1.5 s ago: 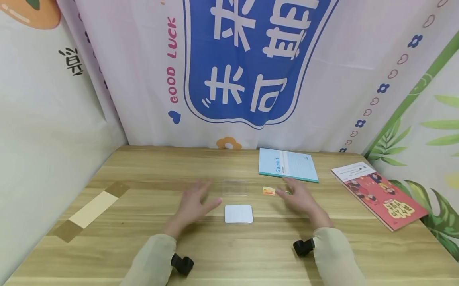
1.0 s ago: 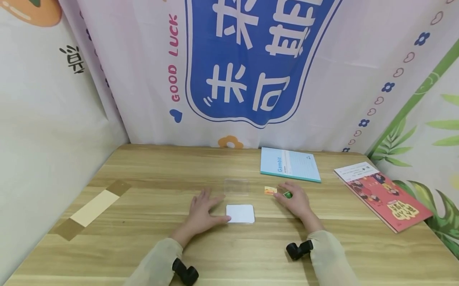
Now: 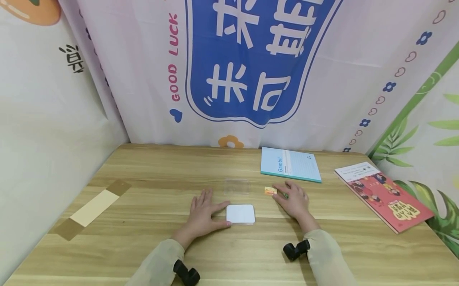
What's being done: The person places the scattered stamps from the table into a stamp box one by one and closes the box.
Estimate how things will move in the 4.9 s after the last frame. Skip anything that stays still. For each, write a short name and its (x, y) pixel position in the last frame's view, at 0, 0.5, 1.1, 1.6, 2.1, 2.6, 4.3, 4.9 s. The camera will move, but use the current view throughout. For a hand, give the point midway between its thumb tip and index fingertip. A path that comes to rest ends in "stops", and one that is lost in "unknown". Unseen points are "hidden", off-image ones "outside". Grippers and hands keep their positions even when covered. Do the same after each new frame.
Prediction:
orange-yellow stamp: (270, 191) (271, 192) (272, 193) (273, 193) (272, 192) (271, 189) (235, 214) (235, 214)
right hand: (267, 189) (267, 190) (268, 192) (269, 192) (269, 191) (268, 186) (232, 210) (232, 210)

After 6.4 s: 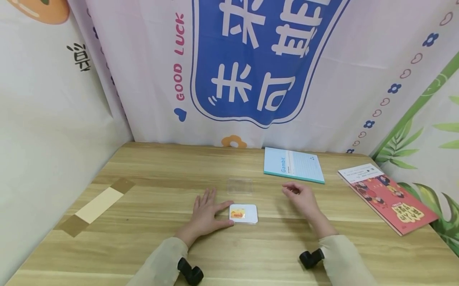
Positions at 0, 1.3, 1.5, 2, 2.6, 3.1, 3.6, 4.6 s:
right hand: (276, 187) (286, 195) (285, 195) (286, 195) (286, 196) (285, 198) stops

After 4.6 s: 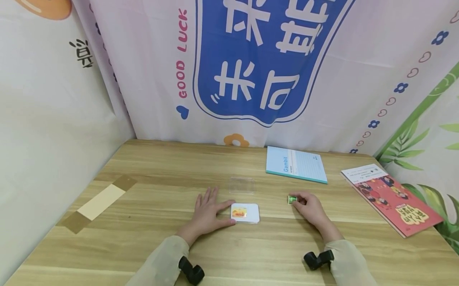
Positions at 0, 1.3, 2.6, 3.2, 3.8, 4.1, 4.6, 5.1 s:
green stamp: (293, 199) (257, 206) (254, 212) stops
right hand: (285, 199) (251, 203) (247, 210) (247, 207) (255, 190) (252, 184) (247, 184) (247, 185)

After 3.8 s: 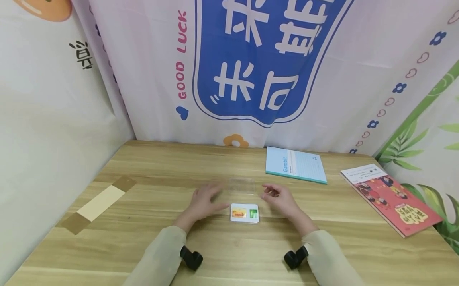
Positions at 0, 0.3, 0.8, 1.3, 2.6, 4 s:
clear plastic box lid: (242, 185) (242, 185) (242, 186) (243, 185) (246, 201) (245, 211)
left hand: (221, 193) (219, 182) (226, 184) (226, 184) (228, 200) (228, 212)
right hand: (255, 191) (251, 184) (247, 185) (246, 185) (253, 201) (250, 213)

